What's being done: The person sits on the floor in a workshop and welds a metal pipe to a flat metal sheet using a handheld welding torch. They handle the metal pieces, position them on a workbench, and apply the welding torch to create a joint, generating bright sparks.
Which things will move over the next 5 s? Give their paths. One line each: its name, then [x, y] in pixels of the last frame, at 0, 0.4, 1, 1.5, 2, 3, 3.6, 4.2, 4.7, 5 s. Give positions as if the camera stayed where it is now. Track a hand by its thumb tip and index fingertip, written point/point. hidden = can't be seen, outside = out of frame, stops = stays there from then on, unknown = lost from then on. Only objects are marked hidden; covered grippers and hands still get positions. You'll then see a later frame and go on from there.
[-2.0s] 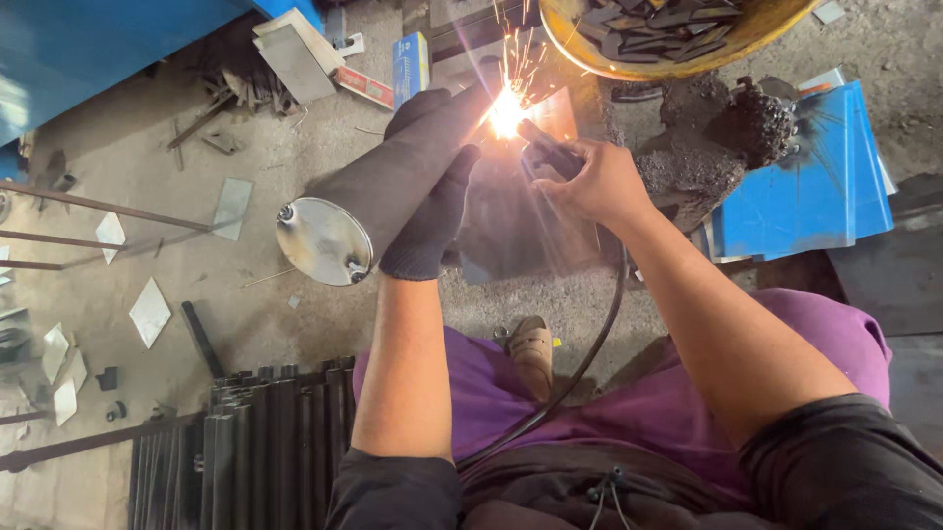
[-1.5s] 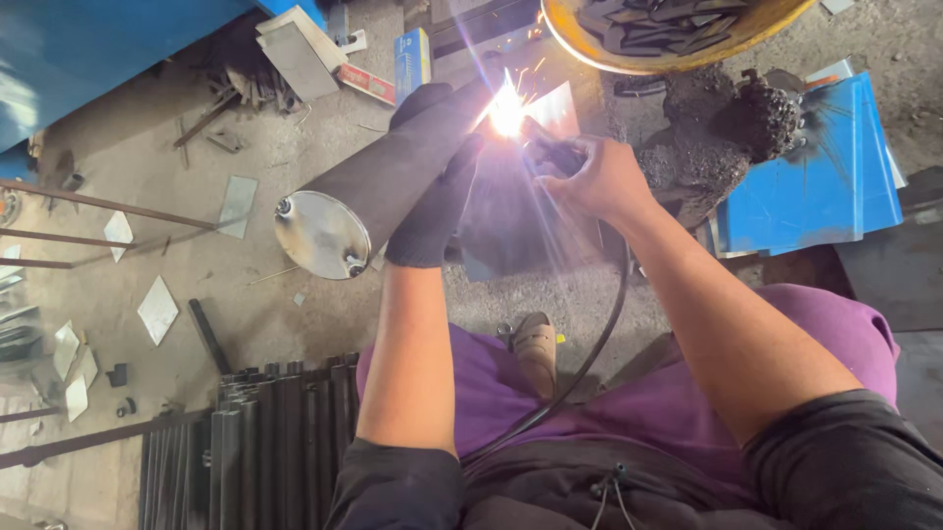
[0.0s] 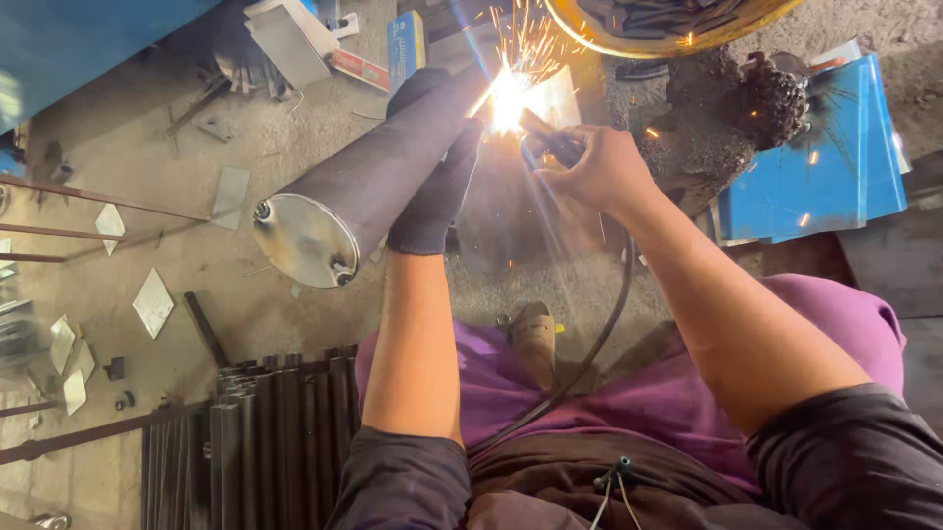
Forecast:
dark metal pipe with end cap: [383, 171] [381, 172] [381, 173] [380, 172] [380, 175] [379, 178] [411, 152] [372, 125] stops
welding electrode holder with cable: [554, 141] [552, 144] [553, 149] [552, 149] [552, 152] [552, 154] [591, 113] [689, 125] [698, 110] [692, 107]
left hand: [476, 126]/[460, 97] [474, 125]/[459, 92] [474, 130]/[457, 93] [471, 134]/[457, 98] [476, 130]/[453, 91] [480, 133]/[453, 91] [479, 125]/[470, 81] [382, 184]/[388, 189] [414, 188]/[410, 190] [412, 202]/[411, 200]
right hand: [541, 177]/[547, 143] [541, 176]/[544, 139] [534, 182]/[544, 142] [536, 184]/[542, 141] [536, 186]/[549, 139] [542, 188]/[553, 152] [597, 93]/[587, 103] [738, 109]/[692, 115] [696, 191]/[736, 78] [686, 182]/[717, 85]

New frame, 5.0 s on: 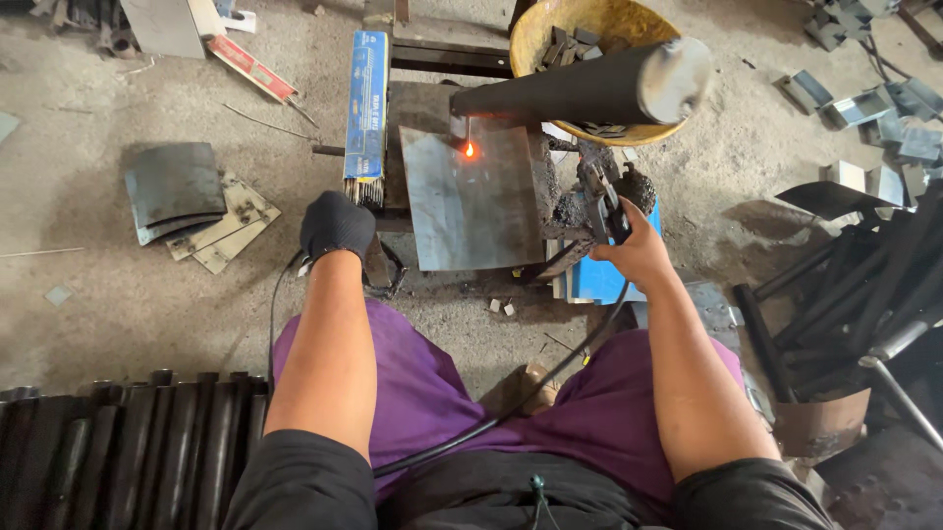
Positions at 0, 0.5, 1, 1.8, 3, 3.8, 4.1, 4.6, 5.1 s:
dark metal pipe with end cap: [582, 91] [582, 91] [582, 91] [582, 91] [582, 91] [585, 109] [560, 99] [445, 129] [445, 129]
welding electrode holder with cable: [604, 206] [633, 203] [649, 200] [621, 282] [607, 281] [531, 293] [464, 286] [459, 283] [463, 278]
thin welding rod: hidden [359, 240] [334, 297] [500, 311] [496, 228] [477, 211] [419, 210] [418, 204] [425, 206]
left hand: [355, 212]/[347, 211] [362, 301]/[351, 302] [319, 358]/[310, 368] [490, 327]/[487, 314] [419, 242]/[420, 237] [446, 246]/[434, 249] [460, 267]/[458, 263] [467, 266]/[458, 267] [465, 265]/[452, 280]
right hand: [594, 255]/[618, 198] [614, 225]/[646, 208] [626, 231]/[641, 224] [604, 304]/[622, 268] [607, 296]/[598, 265] [514, 332]/[547, 270] [461, 327]/[460, 271] [459, 319]/[457, 263] [464, 317]/[463, 258]

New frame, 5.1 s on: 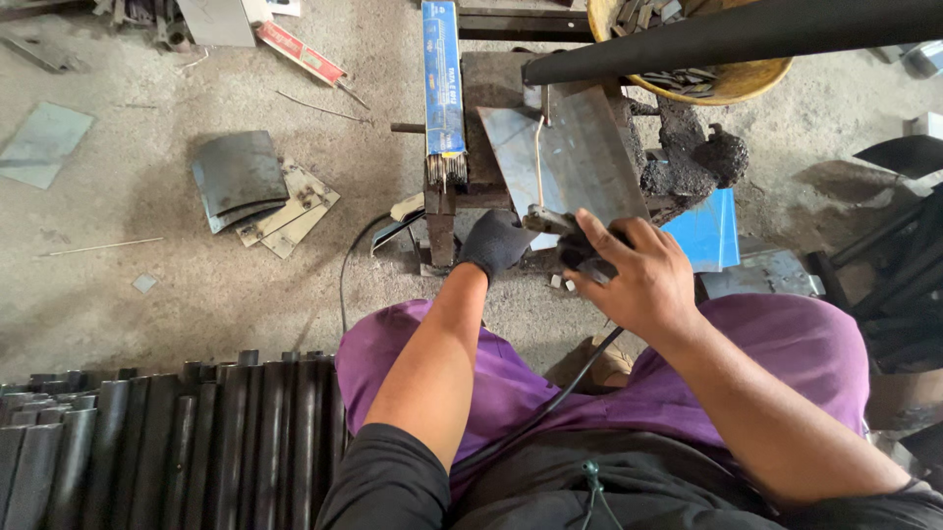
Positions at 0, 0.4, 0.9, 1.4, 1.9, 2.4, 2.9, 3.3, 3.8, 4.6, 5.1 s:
left hand: [544, 227]/[525, 244] [531, 240]/[522, 231] [531, 225]/[519, 238] [526, 241]/[519, 231] [513, 236]/[503, 239] [483, 201]/[460, 223] [443, 156]/[431, 178] [435, 153]/[425, 181] stops

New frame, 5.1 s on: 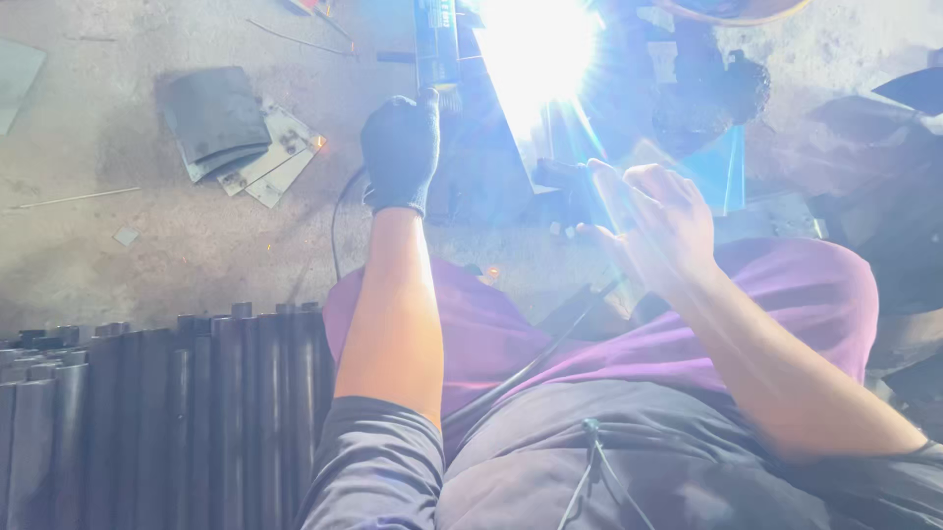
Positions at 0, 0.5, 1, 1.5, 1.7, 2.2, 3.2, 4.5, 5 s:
curved steel sheet with bracket: [567, 94] [567, 94] [567, 94] [567, 94] [567, 94] [567, 94] [567, 94] [888, 136] outside
welding electrode holder with cable: [575, 183] [580, 183] [574, 181] [572, 189] [575, 189] [574, 180] [578, 185] [830, 360] [788, 319]
thin welding rod: [547, 105] [547, 101] [546, 114] [533, 95] [542, 94] [543, 89] [540, 118] [813, 271] [747, 253]
left hand: [433, 88]/[419, 117] [432, 92]/[419, 122] [427, 87]/[414, 117] [430, 88]/[416, 122] [432, 91]/[418, 125] [430, 93]/[421, 124] [430, 93]/[417, 124] [736, 44]/[725, 15] outside
right hand: [584, 237]/[594, 164] [584, 228]/[599, 166] [584, 233]/[593, 165] [581, 232]/[582, 171] [585, 230]/[585, 173] [585, 218]/[585, 163] [584, 221]/[590, 168] [819, 347]/[802, 355] [836, 397]/[825, 409]

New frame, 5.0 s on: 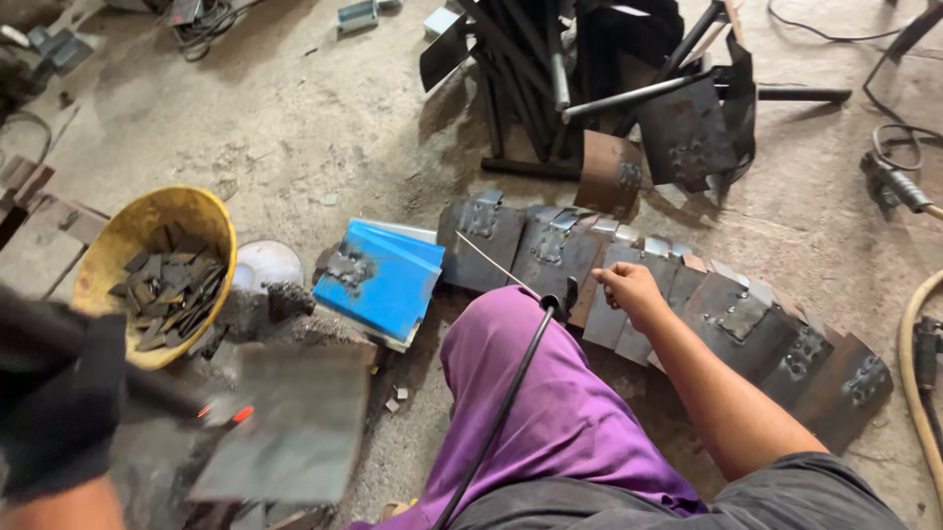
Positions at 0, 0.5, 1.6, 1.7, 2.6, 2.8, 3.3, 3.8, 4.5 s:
dark metal pipe with end cap: [81, 361] [527, 61] [527, 61] [527, 61] [527, 61] [527, 61] [527, 61] [527, 61] hidden
curved steel sheet with bracket: [483, 243] [483, 243] [483, 243] [483, 243] [483, 243] [483, 243] [467, 243] [461, 240] [241, 514]
left hand: [58, 327]/[8, 331] [460, 230]/[456, 200] [263, 491]/[262, 500] [262, 495]/[262, 492] [302, 498]/[293, 492] [299, 497]/[289, 490] [308, 494]/[300, 482] [308, 514]/[298, 504] outside
right hand: [595, 272]/[604, 284] [632, 261]/[638, 273] [587, 232]/[591, 238] [576, 241]/[579, 245] [512, 206]/[519, 212] [510, 201]/[523, 211] [505, 210]/[511, 210] [457, 208]/[460, 206] [223, 401]/[220, 395]

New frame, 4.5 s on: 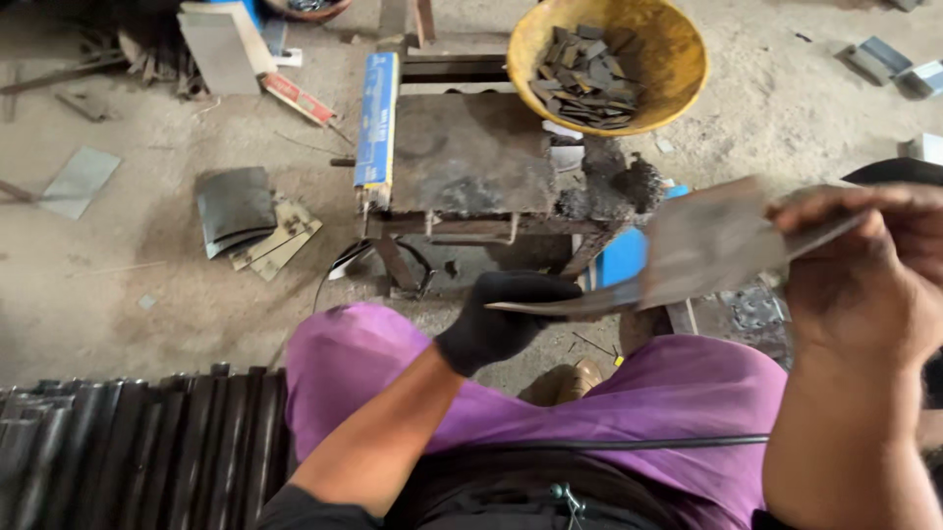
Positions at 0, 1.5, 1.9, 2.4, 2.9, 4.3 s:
curved steel sheet with bracket: [663, 272] [453, 177] [437, 183] [446, 173] [478, 145] [478, 145]
left hand: [563, 308]/[574, 292] [367, 224]/[377, 214] [412, 234]/[419, 214] [409, 248]/[414, 212] [239, 405]/[231, 406] outside
right hand: [857, 217]/[858, 210] [617, 282]/[615, 275] [612, 285]/[614, 278] [603, 291]/[607, 279] [530, 257]/[536, 253] [223, 379]/[203, 371]

